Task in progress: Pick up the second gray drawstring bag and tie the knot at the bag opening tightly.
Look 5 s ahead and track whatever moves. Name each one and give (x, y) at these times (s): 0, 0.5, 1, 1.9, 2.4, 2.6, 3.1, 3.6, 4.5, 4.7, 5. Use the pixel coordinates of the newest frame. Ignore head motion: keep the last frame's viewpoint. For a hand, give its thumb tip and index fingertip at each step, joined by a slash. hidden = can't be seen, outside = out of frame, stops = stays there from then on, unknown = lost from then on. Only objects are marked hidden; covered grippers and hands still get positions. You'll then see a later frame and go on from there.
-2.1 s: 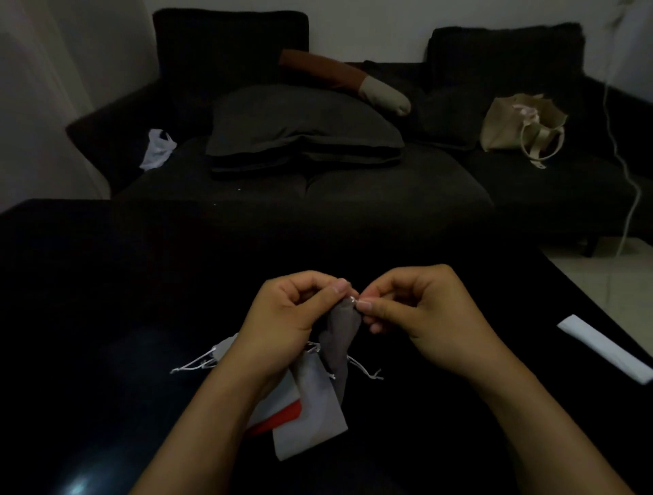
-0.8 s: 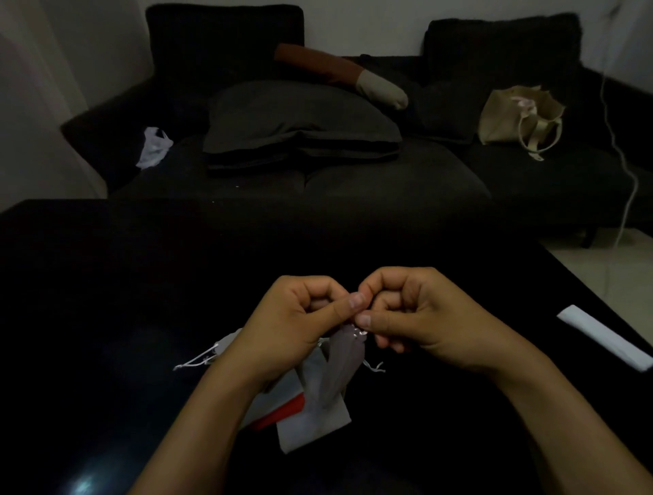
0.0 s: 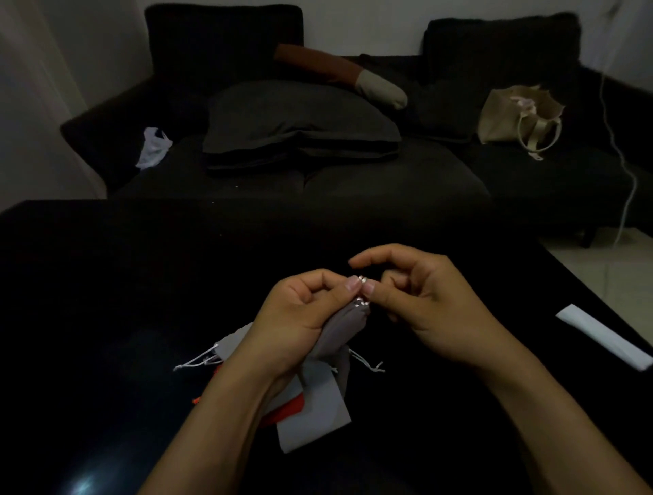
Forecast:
small dark gray drawstring bag: (342, 329) (347, 337) (345, 345) (360, 340) (370, 337) (378, 338) (375, 347) (369, 340) (362, 302) (383, 319) (465, 339)
left hand: (358, 281)/(366, 296) (356, 295)/(362, 293) (348, 303)/(343, 282) (361, 296)/(363, 286) (354, 295)/(361, 285) (357, 298)/(365, 289) (362, 308)/(365, 294) (360, 290)/(370, 282) (327, 268)/(343, 270) (348, 279)/(357, 276) (366, 345)/(357, 314)
right hand: (361, 285)/(350, 271) (365, 287)/(357, 288) (367, 300)/(357, 301) (367, 292)/(365, 295) (364, 304)/(358, 300) (366, 301)/(355, 301) (362, 290)/(368, 312) (364, 289)/(360, 300) (372, 268)/(368, 285) (366, 282)/(356, 302) (432, 334)/(449, 325)

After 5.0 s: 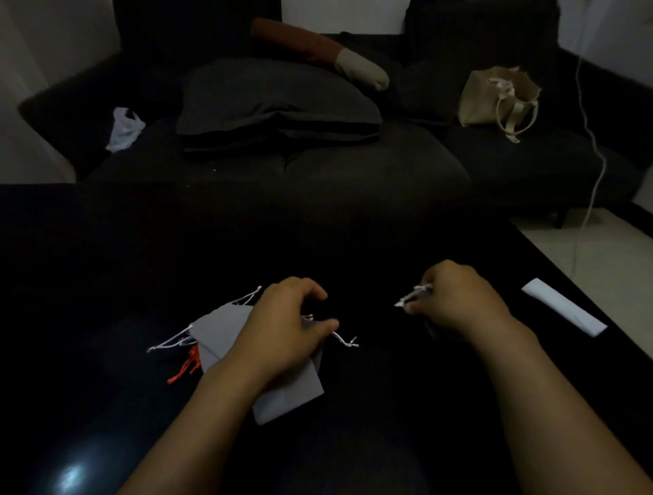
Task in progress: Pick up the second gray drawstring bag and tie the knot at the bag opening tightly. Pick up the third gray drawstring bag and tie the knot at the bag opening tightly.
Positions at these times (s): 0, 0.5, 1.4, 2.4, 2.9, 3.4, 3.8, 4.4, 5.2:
small dark gray drawstring bag: (426, 309) (397, 305) stops
small dark gray drawstring bag: (317, 352) (309, 342) (283, 265) (318, 248) (312, 245) (318, 269) (312, 277) (333, 265) (305, 316)
left hand: (338, 320)/(330, 292) (315, 383)/(287, 286) (287, 232)/(296, 221) (283, 209)/(307, 206) (272, 212)/(298, 210) (273, 212)/(299, 227) (275, 206)/(309, 217) (312, 221)/(333, 217) (325, 255)/(343, 261)
right hand: (403, 309)/(420, 300) (310, 333)/(325, 332) (324, 242)/(309, 241) (376, 204)/(369, 207) (378, 205)/(367, 209) (387, 209)/(384, 220) (333, 237)/(332, 237) (343, 236)/(332, 243) (340, 276)/(343, 282)

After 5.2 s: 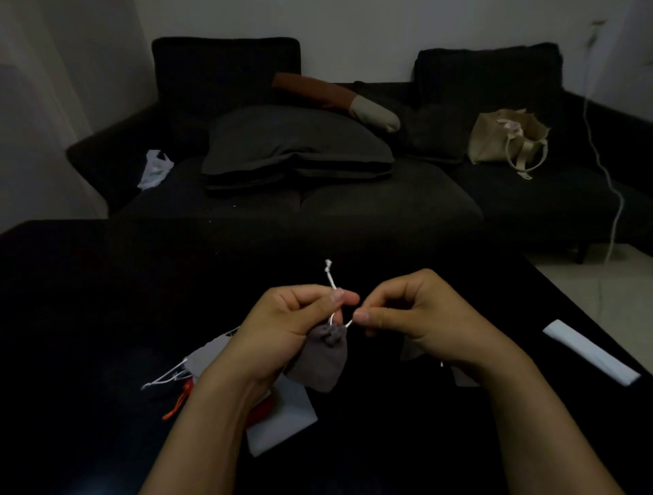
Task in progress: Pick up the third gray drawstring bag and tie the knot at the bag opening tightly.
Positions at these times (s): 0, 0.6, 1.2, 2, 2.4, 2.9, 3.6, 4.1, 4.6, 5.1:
small dark gray drawstring bag: (320, 358) (339, 372) (373, 389) (365, 340) (354, 332) (366, 344) (352, 342) (347, 332) (346, 330) (352, 309)
left hand: (340, 295)/(358, 301) (350, 309)/(362, 334) (369, 320)/(374, 356) (348, 295)/(363, 298) (345, 288)/(355, 300) (347, 291)/(357, 291) (346, 286)/(354, 275) (341, 279)/(346, 264) (334, 274)/(335, 263) (306, 256)/(327, 260)
right hand: (355, 317)/(358, 323) (368, 314)/(356, 312) (348, 303)/(343, 283) (366, 287)/(361, 279) (363, 308)/(357, 295) (359, 310)/(353, 298) (346, 290)/(329, 279) (347, 277)/(331, 269) (341, 282)/(335, 266) (363, 262)/(350, 275)

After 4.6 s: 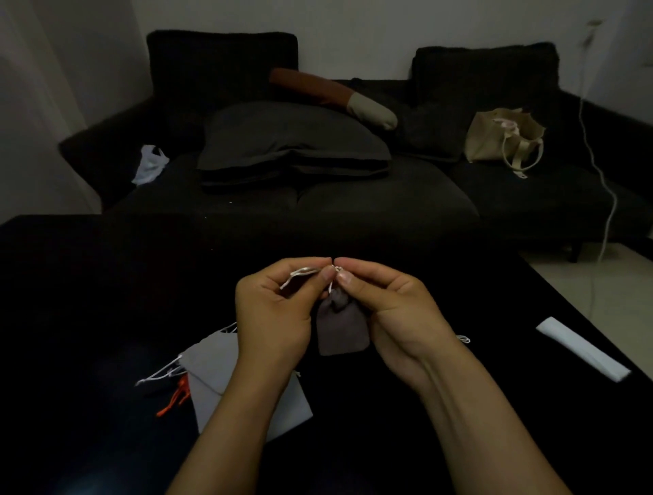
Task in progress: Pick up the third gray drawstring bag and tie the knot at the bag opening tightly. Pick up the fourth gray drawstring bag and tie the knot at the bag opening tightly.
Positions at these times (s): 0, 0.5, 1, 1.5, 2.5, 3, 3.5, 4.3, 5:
small dark gray drawstring bag: (342, 326) (348, 305) (344, 282) (375, 288) (429, 376) stops
small dark gray drawstring bag: hidden hidden hidden hidden hidden hidden hidden (276, 340) (343, 318)
left hand: (330, 271)/(331, 259) (302, 252)/(323, 256) (305, 257)/(313, 249) (318, 261)/(329, 265) (322, 329)/(332, 324) (250, 365)/(238, 333) (216, 373)/(223, 354) (251, 394)/(241, 344) (333, 287)/(345, 298)
right hand: (337, 279)/(331, 262) (359, 259)/(346, 272) (382, 241)/(374, 244) (405, 246)/(401, 255) (354, 334)/(350, 329) (279, 361)/(288, 349) (270, 349)/(263, 342) (280, 339)/(285, 347) (359, 297)/(347, 288)

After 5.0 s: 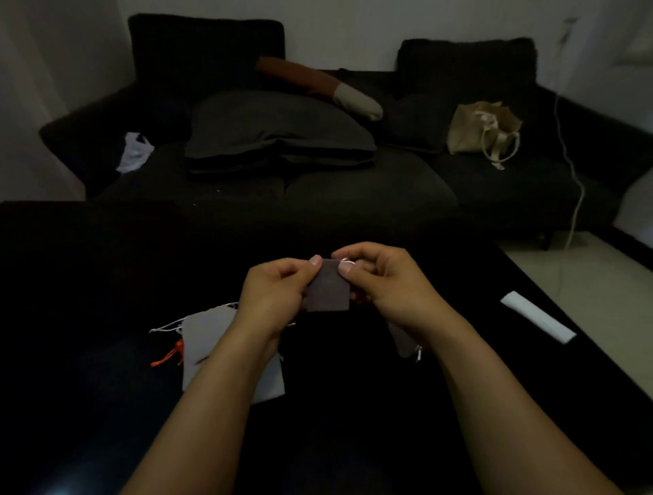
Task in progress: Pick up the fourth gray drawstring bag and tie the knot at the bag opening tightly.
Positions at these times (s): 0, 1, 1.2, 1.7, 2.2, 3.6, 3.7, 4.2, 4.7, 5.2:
small dark gray drawstring bag: (328, 287) (346, 251) (335, 257) (326, 276) (338, 256) (343, 305) (337, 306) (327, 293) (338, 308) (325, 291)
left hand: (319, 260)/(329, 270) (304, 222)/(304, 243) (283, 210)/(302, 222) (267, 214)/(275, 236) (310, 230)/(308, 218) (331, 251)/(349, 266) (325, 251)/(343, 268) (315, 246)/(327, 248) (329, 258)/(338, 256) (327, 252)/(335, 237)
right hand: (341, 268)/(331, 261) (383, 216)/(383, 224) (380, 208)/(390, 229) (373, 212)/(383, 237) (370, 208)/(365, 217) (342, 246)/(338, 232) (343, 247)/(341, 233) (334, 264)/(335, 248) (330, 274)/(324, 256) (335, 242)/(323, 233)

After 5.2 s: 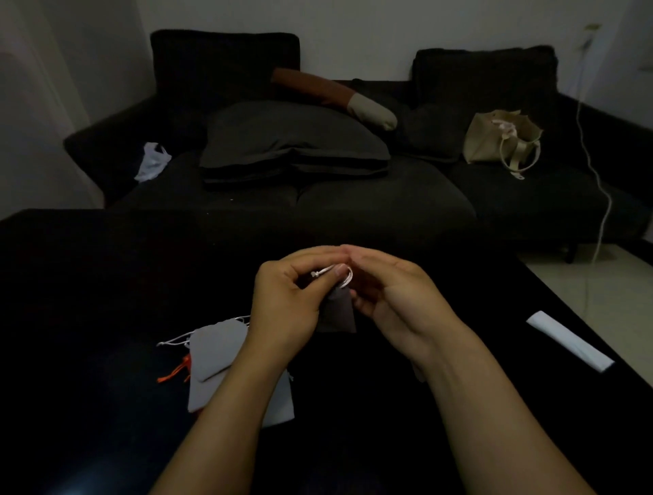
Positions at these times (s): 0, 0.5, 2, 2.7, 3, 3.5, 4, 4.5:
small dark gray drawstring bag: (338, 310) (334, 271) (342, 292) (327, 312) (319, 331) (319, 323) (321, 314) (324, 343)
left hand: (340, 268)/(348, 253) (291, 238)/(310, 232) (334, 293)/(337, 292) (336, 273)/(343, 271) (336, 286)/(344, 285) (330, 279)/(345, 275) (326, 273)/(322, 259) (338, 306)/(341, 275)
right hand: (349, 258)/(336, 248) (371, 244)/(373, 232) (344, 280)/(349, 299) (343, 280)/(339, 277) (338, 295)/(334, 282) (341, 275)/(343, 279) (346, 274)/(342, 265) (334, 293)/(329, 288)

